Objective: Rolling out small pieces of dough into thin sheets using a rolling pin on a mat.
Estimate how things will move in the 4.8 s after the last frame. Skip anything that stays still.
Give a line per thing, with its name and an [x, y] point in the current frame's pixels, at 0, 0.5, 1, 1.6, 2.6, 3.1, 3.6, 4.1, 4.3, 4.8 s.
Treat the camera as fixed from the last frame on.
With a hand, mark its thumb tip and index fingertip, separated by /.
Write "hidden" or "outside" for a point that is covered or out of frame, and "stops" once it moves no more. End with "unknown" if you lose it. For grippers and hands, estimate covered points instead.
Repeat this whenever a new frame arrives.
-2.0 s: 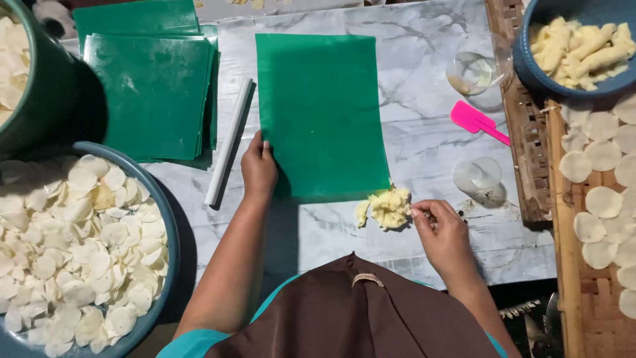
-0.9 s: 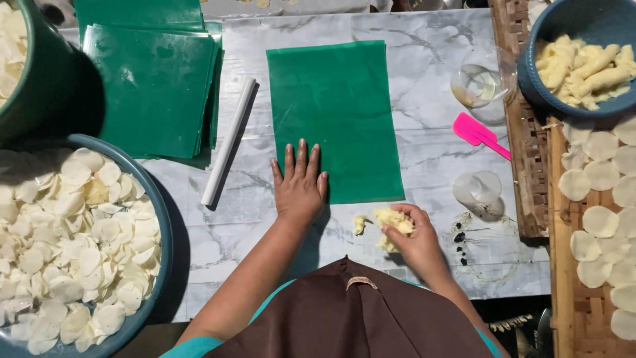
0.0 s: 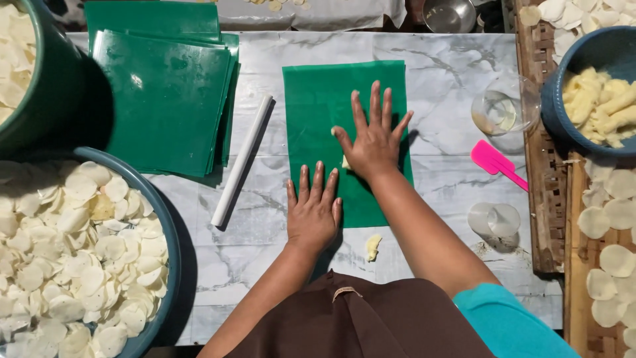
large piece of yellow dough: [356, 162] [365, 268] [358, 172] [359, 183] [343, 145] stops
white rolling pin: [241, 160] [241, 160] [241, 160] [241, 160] [355, 160] [346, 156] [345, 141] [345, 133] [345, 150] [346, 147]
left hand: [340, 200]/[336, 171] [345, 200]/[340, 169] [347, 207]/[343, 177] [303, 189]/[297, 168] [330, 150]/[324, 124] [322, 145]/[314, 118] [320, 124]/[309, 94] [320, 105]/[307, 75] [319, 140]/[309, 115] [314, 120]/[304, 89]
right hand: [334, 129]/[355, 94] [366, 281]/[352, 257] [344, 175]/[354, 142] [363, 199]/[355, 171] [367, 169]/[381, 156] [371, 155]/[389, 158] [367, 131]/[384, 105] [364, 112]/[382, 81] [367, 164]/[368, 137] [367, 126]/[380, 100]

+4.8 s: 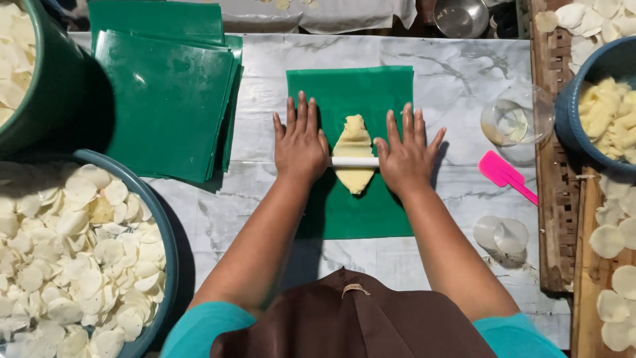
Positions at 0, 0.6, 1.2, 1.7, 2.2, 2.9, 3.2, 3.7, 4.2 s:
large piece of yellow dough: [354, 154] [354, 154] [354, 154] [354, 154] [354, 154] [354, 154] [346, 169] [354, 168] [354, 168]
white rolling pin: [355, 162] [355, 177] [357, 176] [352, 202] [346, 179] [351, 196] [390, 147] [351, 195] [349, 170]
left hand: [322, 132]/[313, 101] [324, 171]/[317, 142] [329, 176]/[323, 149] [324, 185]/[316, 156] [314, 142]/[301, 114] [327, 185]/[313, 155] [349, 216]/[348, 203] [280, 165]/[267, 141] [316, 134]/[301, 107]
right hand: [376, 140]/[390, 114] [378, 177]/[395, 149] [382, 173]/[396, 147] [372, 198]/[387, 169] [365, 155]/[378, 126] [372, 207]/[370, 181] [414, 192]/[421, 179] [397, 201]/[390, 186] [371, 157]/[385, 130]

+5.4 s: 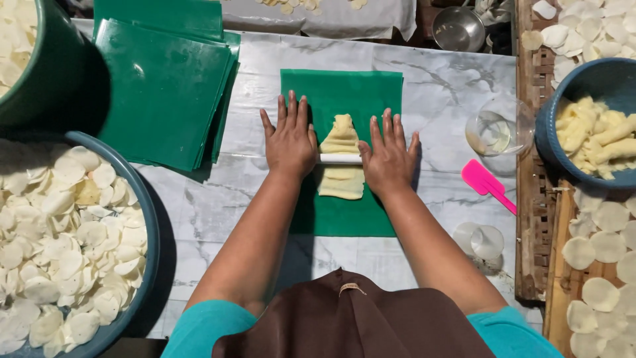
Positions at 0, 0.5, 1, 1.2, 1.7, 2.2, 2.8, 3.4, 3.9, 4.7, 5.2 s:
white rolling pin: [341, 158] [345, 170] [336, 199] [337, 204] [333, 154] [332, 193] [336, 138] [336, 162] [346, 176] [346, 191] [344, 219]
left hand: [313, 128]/[305, 99] [314, 127]/[299, 98] [303, 190]/[294, 161] [303, 195]/[294, 168] [294, 95]/[274, 70] [294, 184]/[282, 158] [306, 131]/[300, 122] [309, 124]/[294, 93] [323, 127]/[301, 96] [317, 151]/[299, 122] [315, 209]/[309, 179]
right hand: [359, 143]/[373, 118] [372, 130]/[390, 105] [358, 204]/[376, 173] [356, 212]/[377, 179] [359, 102]/[386, 73] [359, 193]/[374, 164] [372, 149]/[363, 132] [355, 140]/[371, 114] [371, 135]/[386, 109] [371, 155]/[382, 131] [369, 216]/[372, 189]

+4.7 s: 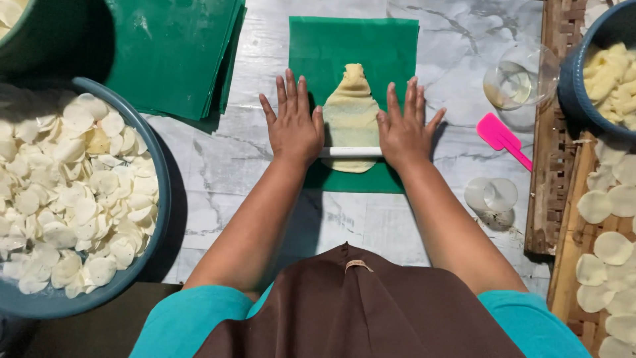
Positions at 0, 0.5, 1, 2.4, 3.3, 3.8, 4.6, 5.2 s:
white rolling pin: [351, 152] [349, 180] [346, 180] [344, 120] [341, 77] [343, 86] [352, 84] [338, 77]
left hand: [321, 109]/[302, 78] [319, 170]/[313, 139] [300, 182]/[310, 170] [303, 97]/[300, 69] [311, 57]/[298, 22] [321, 71]/[311, 40] [327, 89]/[326, 66] [315, 77]/[315, 44]
right hand: [378, 113]/[390, 87] [375, 176]/[379, 149] [391, 189]/[384, 171] [383, 133]/[376, 113] [365, 67]/[381, 35] [369, 47]/[374, 29] [389, 72]/[395, 69] [379, 77]/[394, 46]

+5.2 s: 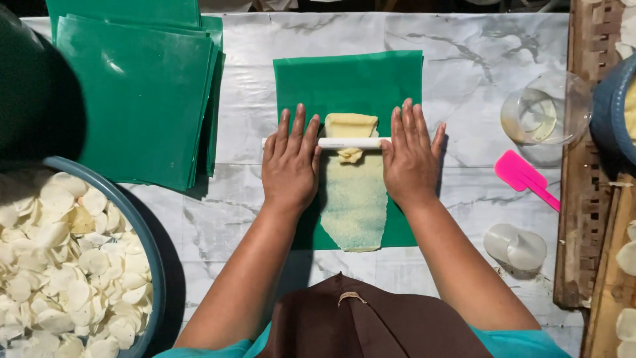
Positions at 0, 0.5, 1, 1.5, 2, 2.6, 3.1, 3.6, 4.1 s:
white rolling pin: [343, 143] [347, 125] [346, 157] [345, 137] [347, 157] [343, 181] [341, 184] [342, 185] [339, 165]
left hand: [320, 147]/[318, 117] [320, 119]/[308, 86] [313, 163]/[315, 132] [314, 101]/[303, 69] [307, 129]/[291, 98] [310, 172]/[298, 139] [308, 175]/[300, 142] [308, 176]/[300, 144] [305, 138]/[293, 107]
right hand: [382, 139]/[395, 110] [373, 114]/[389, 79] [367, 164]/[383, 128] [369, 110]/[383, 77] [379, 126]/[395, 100] [370, 177]/[385, 147] [367, 182]/[384, 151] [366, 182]/[384, 151] [362, 147]/[375, 113]

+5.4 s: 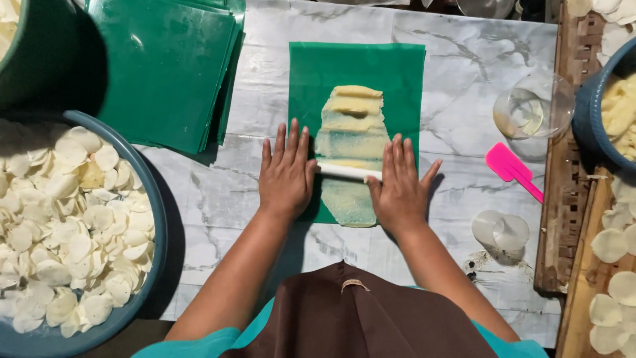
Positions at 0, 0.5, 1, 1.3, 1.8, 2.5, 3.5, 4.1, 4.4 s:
white rolling pin: [345, 171] [343, 166] [351, 161] [344, 128] [348, 141] [348, 167] [348, 113] [345, 115] [348, 109]
left hand: [316, 160]/[307, 129] [316, 147]/[302, 117] [321, 167]/[310, 136] [315, 94]/[301, 67] [313, 127]/[302, 98] [311, 140]/[297, 108] [302, 112]/[310, 95] [312, 105]/[302, 81] [309, 92]/[301, 74]
right hand: [367, 174]/[388, 144] [367, 167]/[378, 133] [374, 180]/[394, 146] [365, 107]/[389, 72] [368, 146]/[394, 111] [375, 156]/[390, 123] [404, 125]/[387, 102] [383, 126]/[377, 113] [373, 115]/[385, 80]

